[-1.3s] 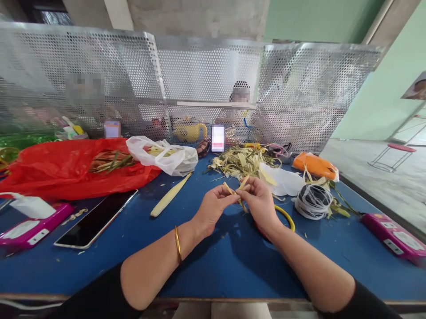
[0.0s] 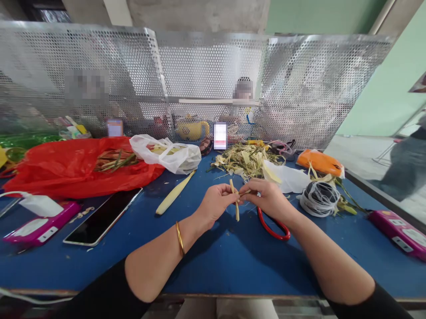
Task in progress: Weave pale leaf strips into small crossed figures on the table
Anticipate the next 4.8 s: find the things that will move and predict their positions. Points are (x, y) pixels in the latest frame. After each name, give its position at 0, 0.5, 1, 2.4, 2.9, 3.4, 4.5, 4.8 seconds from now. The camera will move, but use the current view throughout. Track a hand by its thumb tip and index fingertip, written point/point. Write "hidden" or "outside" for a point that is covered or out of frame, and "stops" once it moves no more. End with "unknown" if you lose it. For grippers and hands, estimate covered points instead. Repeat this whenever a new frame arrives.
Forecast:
small crossed leaf-strip figure: (236, 196) (238, 196) (232, 189) (225, 189) (220, 185) (232, 196) stops
left hand: (243, 196)/(240, 195) (244, 194)/(244, 198) (242, 193)/(239, 204) (229, 187)/(230, 192) (223, 181)/(228, 186) (234, 194)/(238, 198) (238, 195)/(236, 200) (235, 192)/(237, 197)
right hand: (241, 196)/(239, 198) (245, 194)/(242, 201) (243, 192)/(238, 196) (244, 193)/(242, 197) (242, 195)/(243, 198) (241, 189)/(246, 195) (247, 194)/(251, 201) (252, 195)/(258, 201)

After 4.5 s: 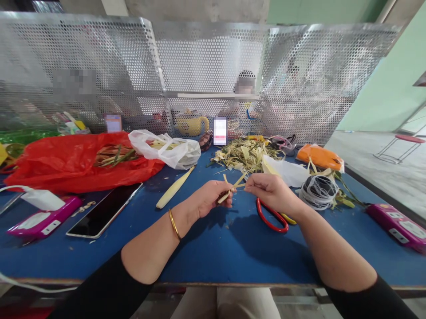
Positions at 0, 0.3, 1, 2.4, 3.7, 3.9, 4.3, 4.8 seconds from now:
small crossed leaf-strip figure: (231, 188) (231, 187) (237, 195) (243, 191) (238, 184) (235, 181) (232, 188) (232, 182)
left hand: (237, 189)/(235, 194) (234, 186)/(236, 191) (240, 195)/(239, 201) (245, 191)/(244, 197) (242, 186)/(241, 183) (240, 181)/(240, 180) (235, 192)/(233, 190) (235, 183)/(231, 182)
right hand: (246, 187)/(250, 195) (251, 189)/(257, 194) (250, 183)/(253, 189) (244, 182)/(250, 188) (242, 189)/(246, 191) (238, 189)/(242, 193) (242, 187)/(248, 195) (237, 191)/(241, 195)

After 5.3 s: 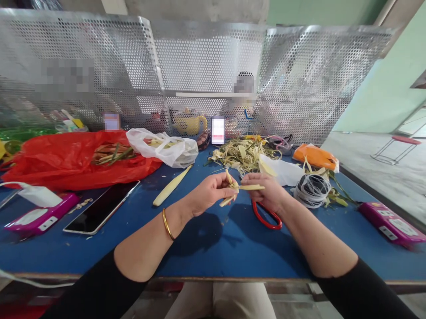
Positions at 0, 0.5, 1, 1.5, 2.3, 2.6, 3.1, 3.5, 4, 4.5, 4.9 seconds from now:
small crossed leaf-strip figure: (236, 188) (233, 194) (226, 179) (235, 187) (230, 181) (227, 186) (227, 181) (230, 193) (229, 181) (232, 195) (233, 186)
left hand: (240, 191)/(235, 188) (234, 198)/(231, 196) (228, 182)/(225, 181) (240, 191)/(235, 190) (236, 183)/(230, 183) (230, 189)/(228, 188) (235, 183)/(229, 183) (233, 197)/(229, 195) (235, 183)/(230, 186) (238, 201)/(233, 200) (238, 188)/(233, 187)
right hand: (241, 183)/(245, 186) (236, 185)/(242, 192) (231, 186)/(235, 193) (236, 189)/(240, 193) (234, 188)/(239, 191) (233, 186)/(237, 193) (233, 186)/(237, 192) (234, 187)/(237, 194) (234, 185)/(237, 189) (235, 191)/(240, 196) (237, 191)/(241, 192)

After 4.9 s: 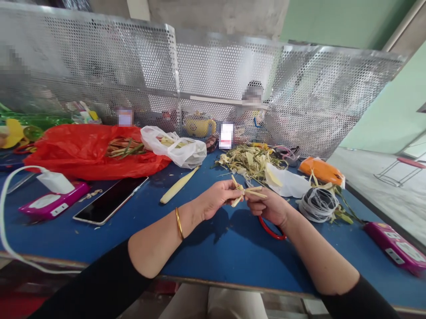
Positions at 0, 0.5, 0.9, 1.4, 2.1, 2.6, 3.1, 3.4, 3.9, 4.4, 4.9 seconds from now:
small crossed leaf-strip figure: (242, 191) (235, 187) (238, 190) (237, 195) (238, 189) (237, 192) (234, 193) (233, 197) (235, 198) (235, 198) (227, 187)
red and yellow handled scissors: (269, 225) (269, 225) (269, 225) (269, 225) (269, 225) (269, 225) (269, 225) (269, 225) (269, 225) (269, 225) (267, 209)
left hand: (247, 194)/(241, 193) (243, 188)/(237, 187) (246, 191)/(240, 191) (245, 190)/(242, 199) (238, 186)/(242, 191) (241, 189)/(238, 195) (238, 192)/(232, 198) (238, 196)/(235, 200) (240, 197)/(235, 202) (241, 197)/(235, 200) (231, 186)/(226, 191)
right hand: (245, 197)/(248, 199) (246, 194)/(246, 200) (245, 188)/(243, 190) (245, 190)/(243, 196) (235, 198)/(235, 199) (246, 189)/(249, 196) (240, 192)/(238, 181) (237, 200)/(232, 196) (242, 197)/(235, 199) (242, 196)/(239, 198) (272, 212)/(269, 205)

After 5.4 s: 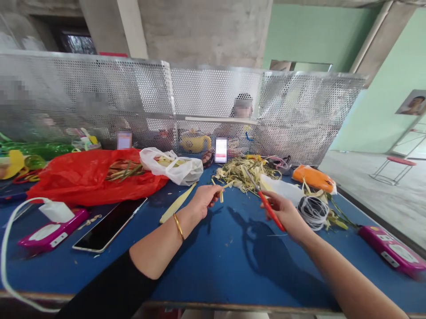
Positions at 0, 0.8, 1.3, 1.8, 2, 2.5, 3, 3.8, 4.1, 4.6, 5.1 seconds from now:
small crossed leaf-strip figure: (221, 190) (218, 188) (221, 192) (222, 192) (221, 193) (222, 192) (226, 194) (224, 196) (225, 199) (225, 200) (227, 191)
red and yellow handled scissors: (268, 206) (245, 202) (243, 202) (241, 204) (240, 205) (247, 197) (248, 200) (244, 203) (244, 203) (244, 204) (247, 196)
left hand: (224, 190)/(219, 195) (220, 187)/(217, 193) (225, 190)/(223, 196) (225, 190)/(223, 196) (225, 190)/(223, 196) (225, 189)/(223, 194) (227, 192)/(227, 193) (225, 192)/(225, 196) (226, 195)/(228, 197) (227, 194)/(229, 198) (225, 187)/(223, 189)
right hand: (261, 211)/(256, 193) (243, 203)/(242, 214) (237, 207)/(239, 214) (233, 209)/(238, 218) (232, 211)/(240, 218) (241, 198)/(242, 205) (241, 209)/(241, 202) (241, 215)/(239, 207) (241, 215)/(240, 213) (242, 218)/(243, 216) (245, 206)/(242, 198)

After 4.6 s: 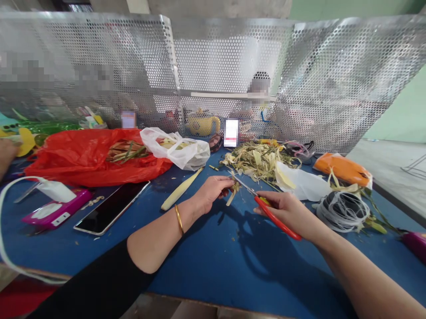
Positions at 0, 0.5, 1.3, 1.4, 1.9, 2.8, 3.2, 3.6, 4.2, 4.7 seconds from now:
small crossed leaf-strip figure: (234, 190) (236, 180) (229, 173) (229, 173) (229, 174) (240, 187) (245, 143) hidden hidden hidden
red and yellow handled scissors: (262, 203) (270, 194) (265, 199) (266, 199) (266, 200) (260, 213) (259, 213) (258, 215) (254, 177) hidden
long pale leaf: (180, 191) (180, 191) (180, 191) (180, 191) (180, 191) (180, 191) (181, 189) (182, 187) (183, 184) (223, 164)
left hand: (236, 183)/(238, 187) (234, 175)/(233, 178) (225, 167)/(226, 169) (225, 167)/(227, 169) (223, 168)/(226, 169) (244, 184)/(243, 185) (250, 142)/(251, 145) (223, 166)/(225, 168) (178, 198)/(174, 199) (222, 173)/(222, 178)
right hand: (254, 214)/(254, 210) (260, 201)/(255, 189) (256, 205)/(256, 190) (256, 205)/(255, 190) (257, 204)/(255, 194) (262, 218)/(257, 207) (260, 219)/(258, 209) (261, 220)/(252, 209) (247, 174)/(246, 173) (239, 177)/(236, 178)

